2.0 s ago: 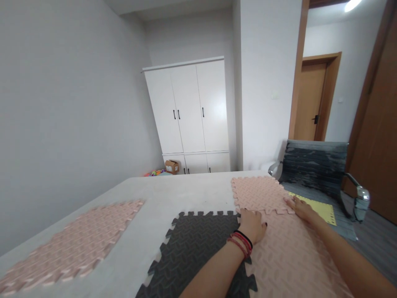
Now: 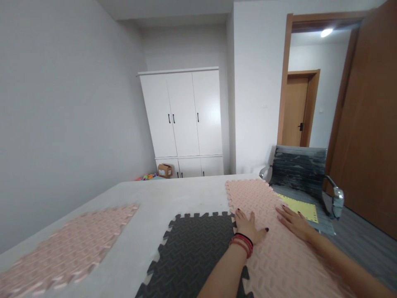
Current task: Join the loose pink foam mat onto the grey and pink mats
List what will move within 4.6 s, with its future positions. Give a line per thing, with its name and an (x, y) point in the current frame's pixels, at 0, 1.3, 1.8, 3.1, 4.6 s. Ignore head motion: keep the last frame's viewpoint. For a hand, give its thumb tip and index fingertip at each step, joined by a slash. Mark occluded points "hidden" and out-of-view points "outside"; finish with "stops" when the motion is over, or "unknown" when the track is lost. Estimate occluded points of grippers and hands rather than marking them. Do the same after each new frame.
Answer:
pink foam mat: (73, 247) (133, 184) (207, 199) (206, 197) (205, 196)
left hand: (268, 228)/(250, 211) (119, 200)/(114, 208) (179, 210)/(178, 211) (183, 220)/(187, 214) (182, 222)/(194, 211)
right hand: (280, 219)/(277, 209) (281, 219)/(278, 209) (279, 217)/(277, 208) (261, 215)/(253, 207) (229, 219)/(219, 212)

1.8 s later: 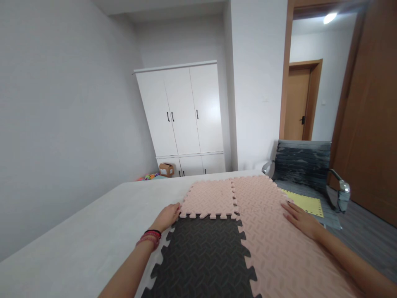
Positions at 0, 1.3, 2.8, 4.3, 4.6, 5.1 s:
left hand: (181, 210)/(180, 211) (185, 221)/(189, 214) (185, 223)/(196, 211) (189, 221)/(195, 214) (199, 219)/(202, 211) (211, 219)/(216, 212)
right hand: (286, 215)/(282, 205) (266, 213)/(258, 205) (233, 218)/(223, 211) (232, 218)/(226, 213) (232, 218)/(225, 215) (233, 218)/(224, 212)

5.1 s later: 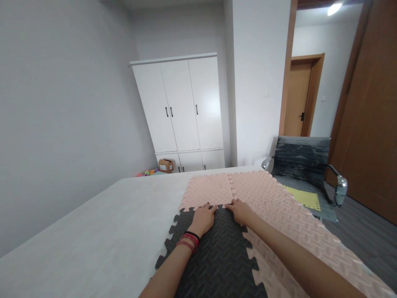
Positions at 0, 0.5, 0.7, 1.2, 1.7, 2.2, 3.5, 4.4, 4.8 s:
left hand: (214, 213)/(218, 206) (215, 213)/(218, 206) (215, 215)/(218, 206) (215, 213)/(218, 205) (214, 212)/(217, 203) (214, 210)/(216, 202) (214, 209)/(215, 201) (210, 211)/(212, 201) (189, 194)/(184, 196)
right hand: (234, 211)/(226, 205) (231, 207)/(230, 200) (229, 202)/(230, 199) (228, 198)/(230, 193) (227, 191)/(228, 187) (224, 187)/(227, 182) (228, 181)/(227, 177) (247, 183)/(246, 177) (285, 189)/(285, 192)

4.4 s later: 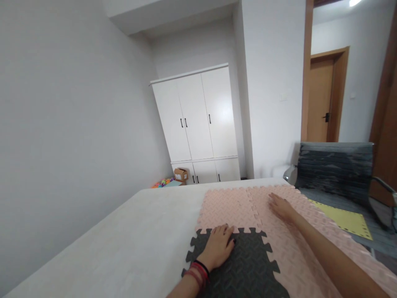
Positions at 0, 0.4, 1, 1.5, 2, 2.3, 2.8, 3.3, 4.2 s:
left hand: (233, 241)/(234, 227) (207, 214)/(202, 215) (208, 213)/(203, 216) (231, 211)/(230, 201) (258, 212)/(257, 205) (262, 214)/(259, 205) (255, 205)/(251, 201) (239, 224)/(239, 211) (218, 240)/(215, 232)
right hand: (273, 203)/(271, 195) (325, 215)/(324, 217) (318, 215)/(318, 215) (320, 219)/(320, 215) (319, 217)/(318, 212) (321, 218)/(320, 214) (320, 216)/(319, 213) (321, 217)/(321, 215) (323, 218)/(321, 215)

